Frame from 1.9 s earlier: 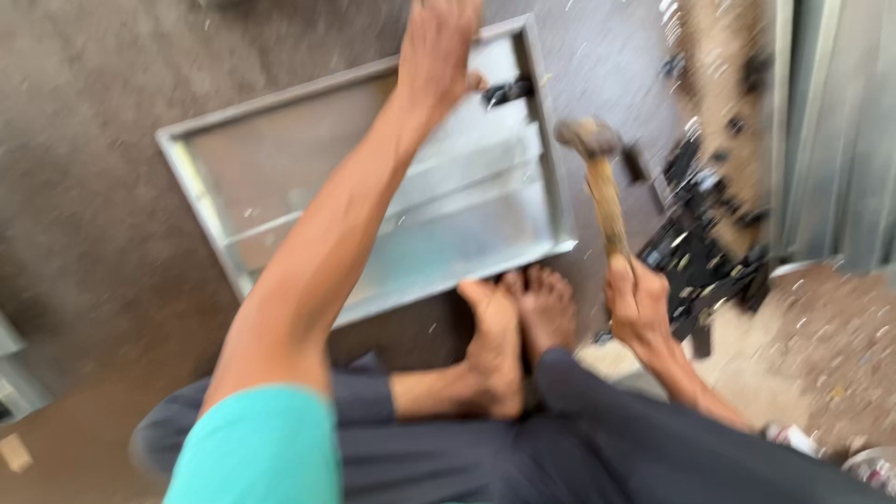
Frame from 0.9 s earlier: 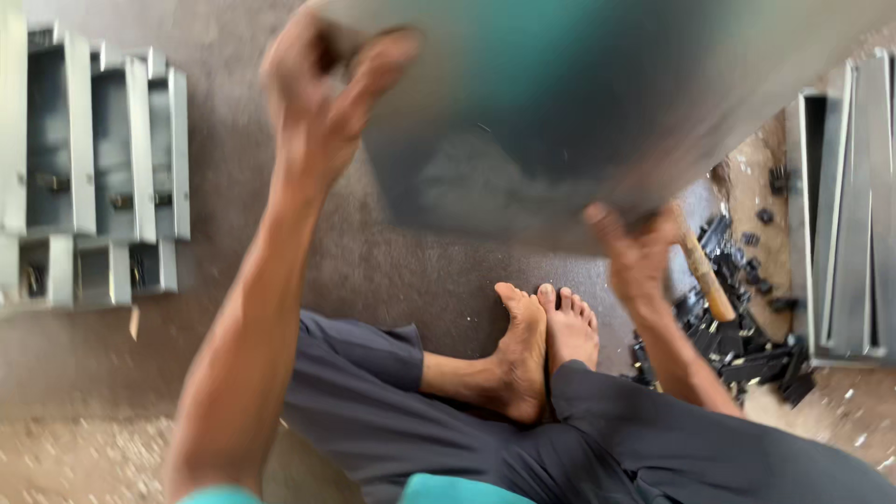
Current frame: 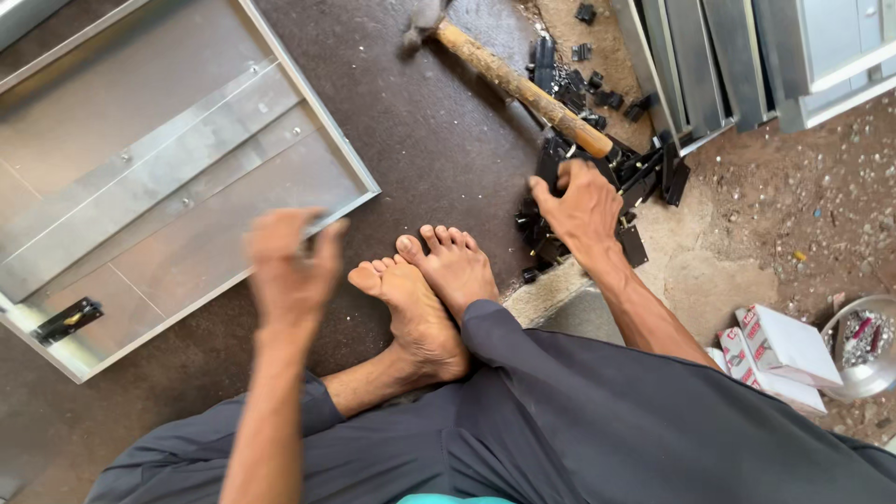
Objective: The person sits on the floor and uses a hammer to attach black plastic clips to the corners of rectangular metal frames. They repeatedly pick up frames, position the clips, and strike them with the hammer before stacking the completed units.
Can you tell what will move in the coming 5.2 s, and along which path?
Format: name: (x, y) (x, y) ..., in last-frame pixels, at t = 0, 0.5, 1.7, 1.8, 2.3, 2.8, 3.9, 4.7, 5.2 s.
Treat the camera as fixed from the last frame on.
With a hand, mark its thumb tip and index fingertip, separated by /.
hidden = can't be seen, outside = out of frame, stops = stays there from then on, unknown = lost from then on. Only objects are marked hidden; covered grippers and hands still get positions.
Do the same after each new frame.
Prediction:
rectangular metal tray frame: (154, 175) (154, 175) (154, 175) (154, 175) (154, 175) (157, 186) (119, 210) stops
wooden-handled hammer: (504, 77) (504, 77) (504, 77) (504, 77) (504, 77) (504, 77) (400, 144) (535, 233) (511, 236)
black latch clip with brass pin: hidden (458, 170) (318, 156) (322, 154) (315, 148) (326, 135) (341, 127) (343, 143) (343, 143)
left hand: (339, 226)/(319, 215) (430, 208)/(434, 181) (315, 166)/(310, 155) (316, 164)/(313, 156) (317, 159)/(306, 149) (329, 149)/(315, 140) (334, 139)/(328, 140) (481, 120)/(488, 115) (507, 120)/(507, 116)
right hand: (539, 184)/(561, 179) (570, 131)/(578, 121) (492, 106)/(496, 101) (437, 114)/(434, 110) (345, 129)/(348, 115) (351, 140)/(365, 138) (441, 188)/(465, 201) (557, 294)/(552, 312) (539, 278)/(554, 298)

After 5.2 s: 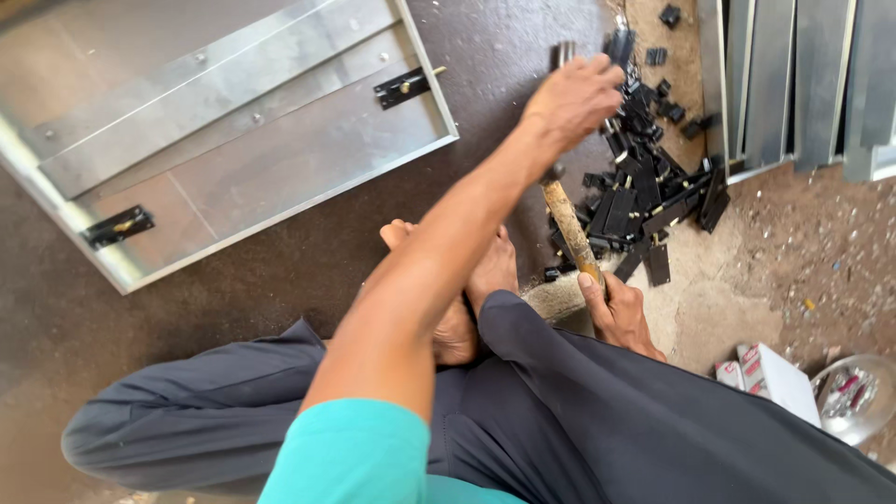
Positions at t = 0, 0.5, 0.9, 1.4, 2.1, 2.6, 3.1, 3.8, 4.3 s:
wooden-handled hammer: (568, 227) (562, 204) (625, 121) (545, 141) (596, 212) (553, 167) (593, 117) (593, 170) (614, 186)
thin steel punch: hidden (430, 24) (442, 59) (435, 68) (520, 189) stops
short thick steel rivet setter: (564, 56) (564, 56) (564, 56) (564, 56) (624, 56) (423, 56) (419, 72) (447, 106) hidden
left hand: (589, 104)/(590, 101) (434, 41)/(434, 24) (437, 76)/(438, 54) (426, 84)/(430, 64) (612, 62)/(625, 58) (435, 61)/(435, 24) (443, 72)/(443, 39) (461, 105)/(463, 72) (438, 109)/(430, 96)
right hand: (586, 277)/(594, 300) (583, 268)/(591, 276) (634, 207)/(611, 221) (565, 220)/(572, 227) (615, 265)/(612, 282) (580, 234)/(581, 263) (567, 189)/(569, 204) (611, 229)/(618, 245) (670, 89)/(680, 76)

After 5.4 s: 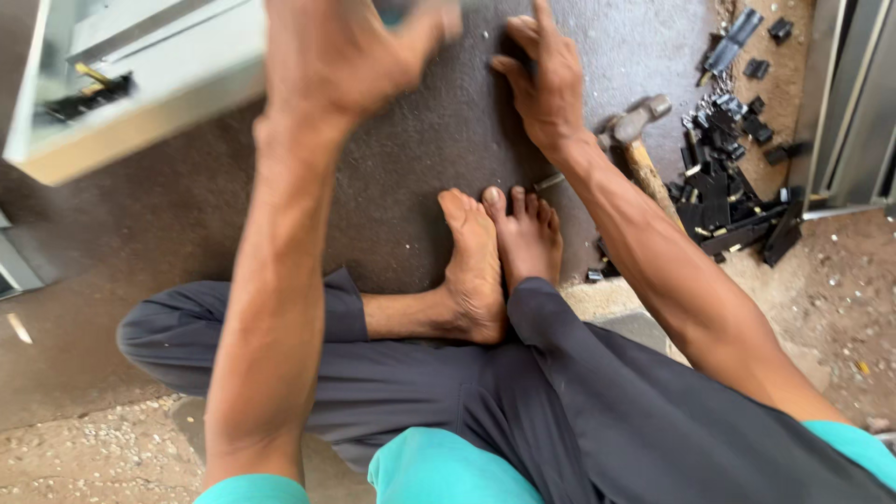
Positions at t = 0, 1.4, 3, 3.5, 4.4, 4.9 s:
rectangular metal tray frame: (161, 49) (267, 14) (267, 14) (267, 14) outside outside
wooden-handled hammer: (645, 168) (573, 80) (631, 60) (619, 131) (585, 116) (585, 116)
black latch clip with brass pin: (501, 34) (501, 34) (501, 34) (410, 68) (154, 162) hidden
left hand: (435, 18)/outside (455, 110)/(442, 101) outside (507, 19)/outside outside outside
right hand: (503, 53)/outside (584, 155)/(587, 189) (595, 142)/(588, 165) (641, 183)/(663, 164) (274, 154)/(257, 132) outside

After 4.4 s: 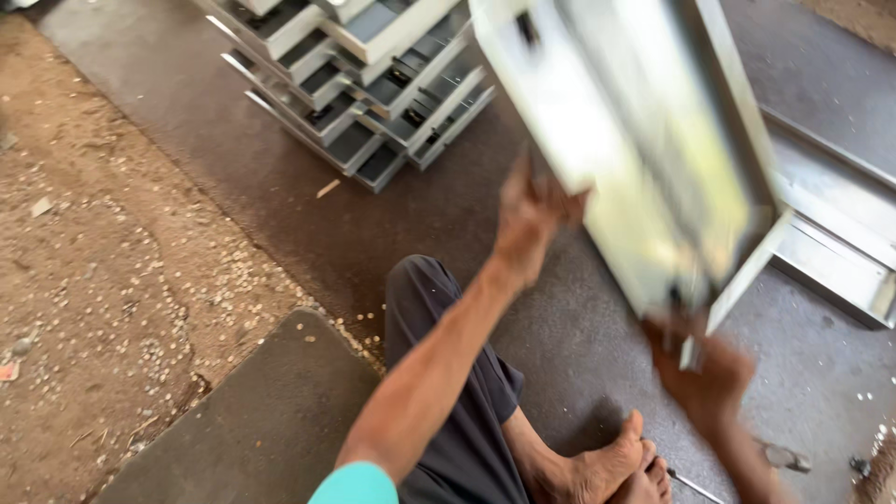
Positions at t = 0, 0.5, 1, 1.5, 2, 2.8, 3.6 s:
rectangular metal tray frame: (637, 147) outside outside hidden hidden hidden hidden
rectangular metal tray frame: (833, 217) (833, 217) (784, 176) (859, 194) (754, 277) (698, 263) (698, 263)
black latch clip with brass pin: hidden hidden hidden hidden (605, 309) (630, 291) (642, 313)
left hand: (593, 208)/(540, 135) (346, 31)/(331, 28) (483, 32)/(482, 19) (736, 274)/(764, 238) (618, 335)/(612, 318) (631, 293)/(636, 276) (621, 302)/(638, 308)
right hand: (650, 324)/(662, 310) (389, 63)/(378, 47) (734, 241)/(736, 226) (706, 380)/(712, 366) outside (773, 472)/(776, 476) (721, 442)/(726, 435)

